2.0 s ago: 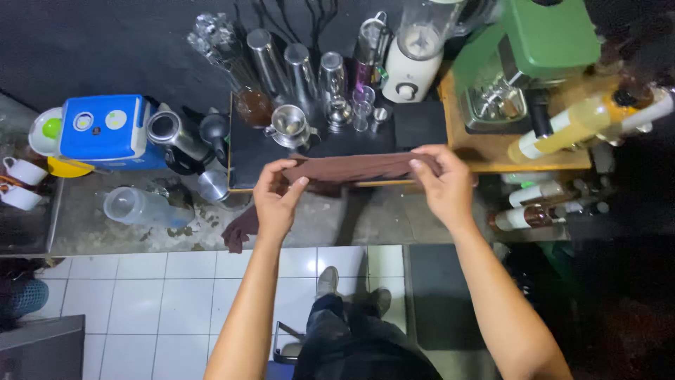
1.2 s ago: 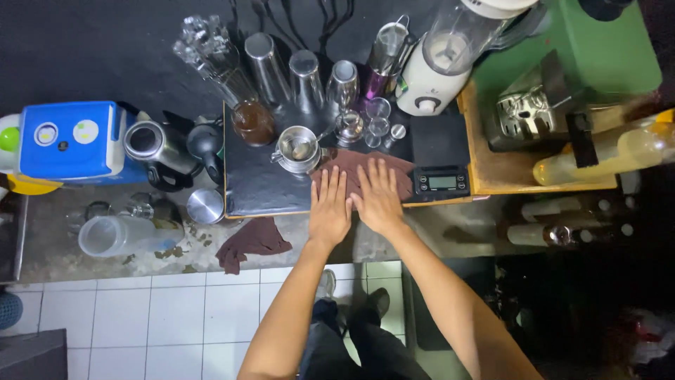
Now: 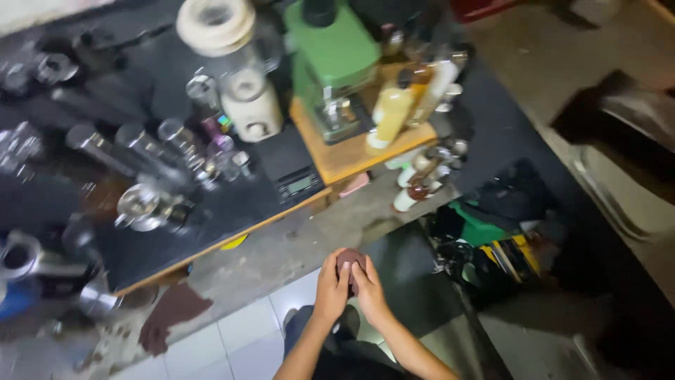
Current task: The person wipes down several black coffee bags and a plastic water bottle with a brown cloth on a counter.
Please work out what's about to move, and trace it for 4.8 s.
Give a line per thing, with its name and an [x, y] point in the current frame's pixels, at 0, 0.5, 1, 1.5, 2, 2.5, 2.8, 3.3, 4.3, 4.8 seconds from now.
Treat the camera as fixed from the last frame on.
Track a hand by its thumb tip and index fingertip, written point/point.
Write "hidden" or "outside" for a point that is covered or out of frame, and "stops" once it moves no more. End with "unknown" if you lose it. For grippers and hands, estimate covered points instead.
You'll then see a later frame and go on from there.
brown cloth: [350, 264] [473, 266] [616, 190] outside outside outside outside outside outside [653, 96]
black coffee bag with white label: hidden outside outside outside outside outside outside outside [589, 22] [546, 32]
plain black coffee bag: [622, 118] [622, 118] [622, 118] [622, 118] [622, 118] [622, 118] [622, 118] [622, 118] [627, 92] [578, 104]
left hand: [346, 263]/[344, 250] [462, 261]/[462, 244] [568, 201]/[575, 185] [666, 128]/outside [665, 106]/[671, 80] outside [670, 112]/outside [670, 89]/outside [555, 60]/[540, 41] [524, 76]/[511, 61]
right hand: [356, 264]/[350, 255] [459, 264]/[454, 254] [592, 205]/[588, 196] [671, 131]/outside [655, 136]/outside [660, 142]/outside outside outside [640, 85]/outside [639, 115]/outside

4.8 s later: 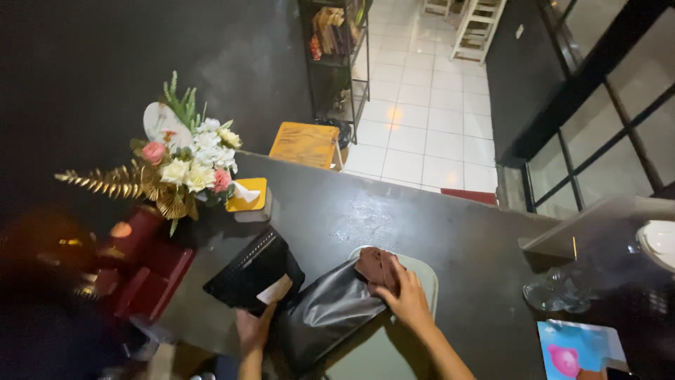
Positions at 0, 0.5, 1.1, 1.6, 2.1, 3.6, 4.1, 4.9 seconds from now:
brown cloth: [377, 269] [389, 272] [461, 285] [368, 290] [300, 266] [287, 259] [290, 279] [260, 346]
black coffee bag with white label: [256, 274] [273, 261] [281, 256] [298, 259] [296, 260] [316, 276] [285, 265] [313, 284]
plain black coffee bag: [332, 312] [347, 313] [395, 290] [365, 300] stops
left hand: [276, 300]/[257, 286] [284, 295]/[252, 286] [291, 295]/[257, 285] [304, 309]/[268, 291] [227, 303]/[263, 246] [271, 293]/[291, 275] [262, 298]/[284, 285] [267, 292]/[289, 285]
right hand: [380, 291]/[394, 258] [396, 274]/[397, 268] [465, 298]/[471, 292] [382, 298]/[383, 288] [293, 292]/[314, 249] [297, 286]/[289, 261] [297, 305]/[285, 284] [286, 352]/[262, 340]

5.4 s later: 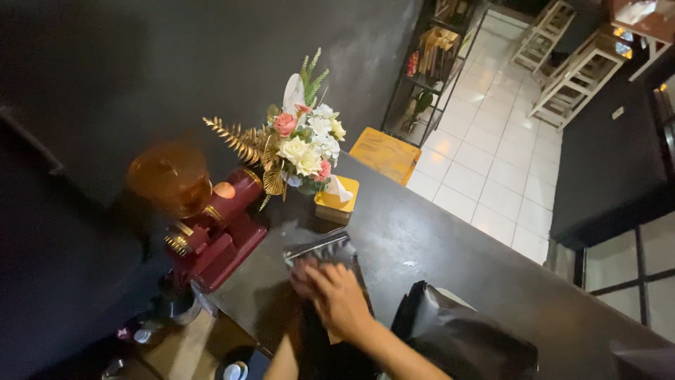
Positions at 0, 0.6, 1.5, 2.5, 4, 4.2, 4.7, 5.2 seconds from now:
brown cloth: [306, 278] [339, 305] [322, 273] [301, 268] [314, 319] [315, 275] [385, 355] [395, 368]
black coffee bag with white label: [329, 290] [322, 296] [327, 307] [338, 309] [334, 290] [334, 305] [337, 296] [340, 294]
left hand: [323, 289]/[337, 287] [323, 278]/[336, 277] [310, 276]/[322, 274] [311, 269]/[325, 268] [313, 259]/[328, 260] stops
right hand: [314, 298]/[308, 269] [346, 310]/[343, 288] [330, 291]/[326, 269] [308, 276]/[301, 259] [332, 330]/[314, 315] [326, 292]/[314, 274] [393, 369]/[384, 351] [391, 377]/[388, 362]

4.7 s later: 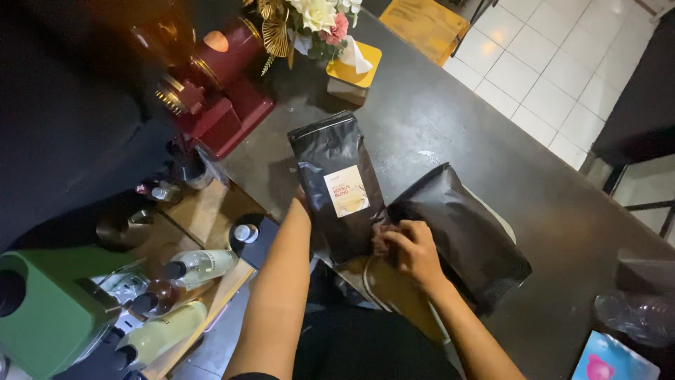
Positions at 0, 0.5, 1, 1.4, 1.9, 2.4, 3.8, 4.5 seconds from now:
brown cloth: [384, 240] [393, 250] [338, 197] [362, 204] [368, 214] [384, 250] [376, 220] [382, 206]
black coffee bag with white label: [337, 188] [341, 186] [329, 186] [335, 189] [338, 187] [348, 200] [343, 190] [341, 174]
left hand: [312, 151]/[328, 155] [314, 151]/[329, 155] [309, 154]/[326, 158] [294, 149]/[321, 144] [327, 150]/[316, 129] [367, 216]/[363, 193] [358, 196]/[327, 159] [337, 210]/[302, 169]
right hand: [390, 252]/[384, 236] [388, 258]/[387, 245] [354, 200]/[342, 186] [359, 207]/[362, 175] [363, 204]/[373, 198] [379, 246]/[392, 237] [375, 220]/[378, 211] [375, 206]/[382, 192]

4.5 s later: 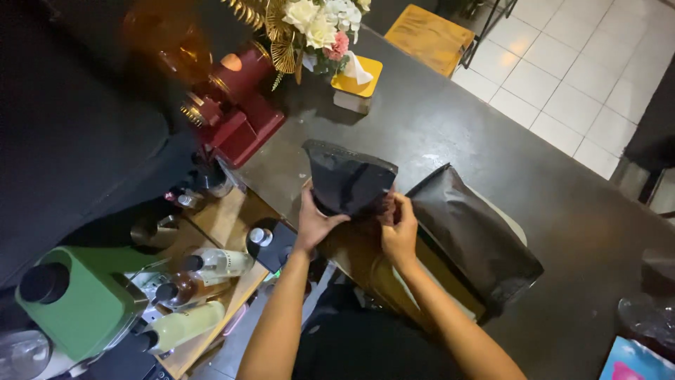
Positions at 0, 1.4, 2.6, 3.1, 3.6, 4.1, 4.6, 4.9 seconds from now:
brown cloth: [388, 209] [333, 192] [354, 206] [345, 205] [333, 184] [345, 187] [367, 176] [374, 172]
black coffee bag with white label: [349, 182] [347, 170] [333, 175] [354, 173] [347, 165] [338, 163] [336, 169] [335, 163]
left hand: [348, 217]/[313, 180] [347, 218]/[325, 194] [319, 188]/[302, 183] [328, 185]/[315, 192] [315, 187]/[311, 188] [325, 192]/[310, 196] [355, 216]/[317, 186] [353, 208]/[319, 181]
right hand: [382, 210]/[388, 196] [346, 209]/[336, 187] [353, 220]/[357, 191] [351, 220]/[350, 202] [335, 205]/[334, 186] [351, 200]/[347, 183] [370, 186]/[369, 168] [368, 179]/[371, 170]

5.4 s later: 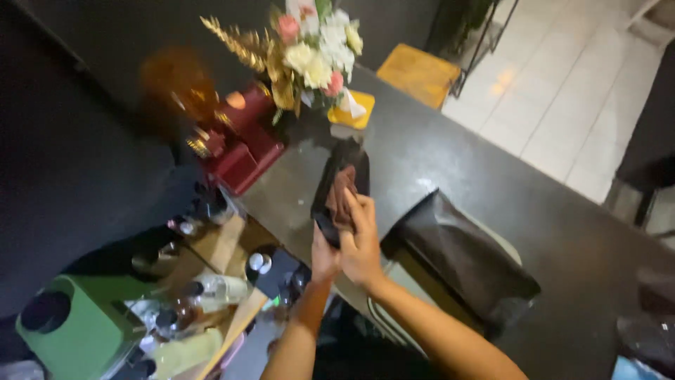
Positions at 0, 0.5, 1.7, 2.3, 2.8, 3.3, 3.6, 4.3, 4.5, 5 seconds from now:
brown cloth: [342, 193] [372, 233] [367, 237] [377, 217] [384, 224] [383, 225] [386, 233] [387, 218] [389, 225] [382, 236]
black coffee bag with white label: [342, 188] [353, 192] [334, 217] [339, 218] stops
left hand: [354, 239]/[333, 212] [347, 246]/[325, 213] [318, 243]/[305, 219] [349, 259]/[315, 220] [335, 254]/[307, 226] [340, 257]/[319, 215] [342, 257]/[322, 220] stops
right hand: [349, 234]/[348, 198] [365, 234]/[370, 217] [368, 236]/[368, 221] [389, 229]/[375, 210] [384, 232]/[380, 214] [380, 237]/[382, 216] [386, 238]/[383, 227] [395, 228]/[384, 211] [391, 228]/[380, 217] [391, 235]/[379, 222]

